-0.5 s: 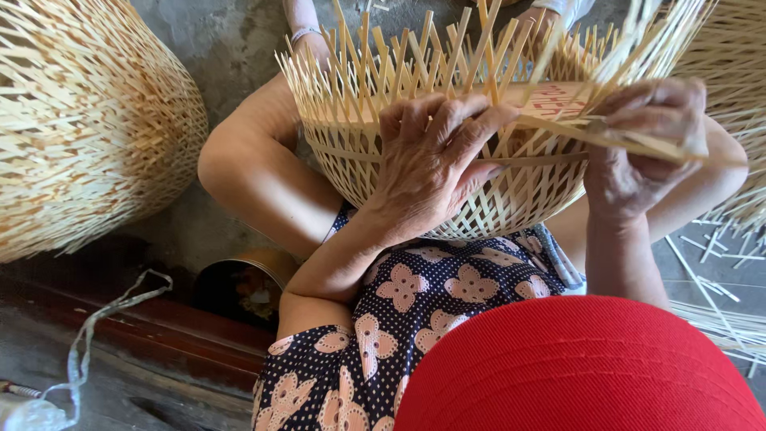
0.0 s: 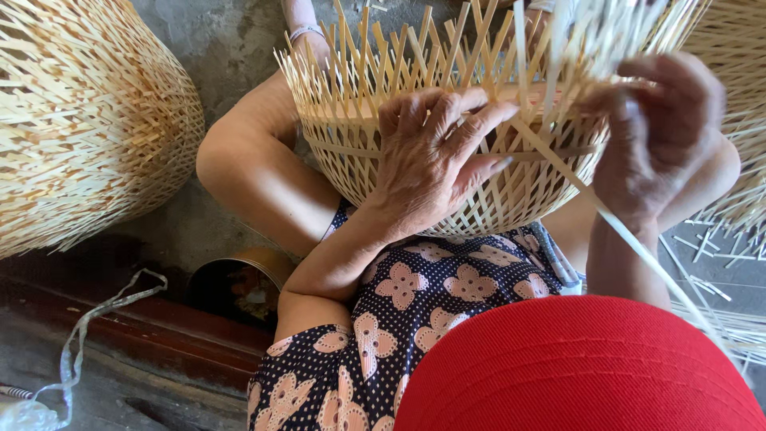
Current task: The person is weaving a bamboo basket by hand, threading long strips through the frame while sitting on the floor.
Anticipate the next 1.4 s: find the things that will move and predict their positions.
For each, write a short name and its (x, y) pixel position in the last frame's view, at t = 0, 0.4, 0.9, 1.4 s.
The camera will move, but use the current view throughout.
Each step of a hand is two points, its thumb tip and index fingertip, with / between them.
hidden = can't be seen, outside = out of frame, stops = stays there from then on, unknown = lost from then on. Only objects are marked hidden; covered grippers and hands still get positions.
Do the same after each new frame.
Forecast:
long bamboo weaving strip: (598, 207) (572, 203) (555, 149) (593, 114)
left hand: (505, 164)/(508, 109) (507, 155)/(502, 99) (506, 157)/(505, 93) (507, 168)/(496, 97)
right hand: (616, 111)/(636, 97) (580, 193)/(595, 183) (546, 157)/(564, 142) (635, 145)/(641, 138)

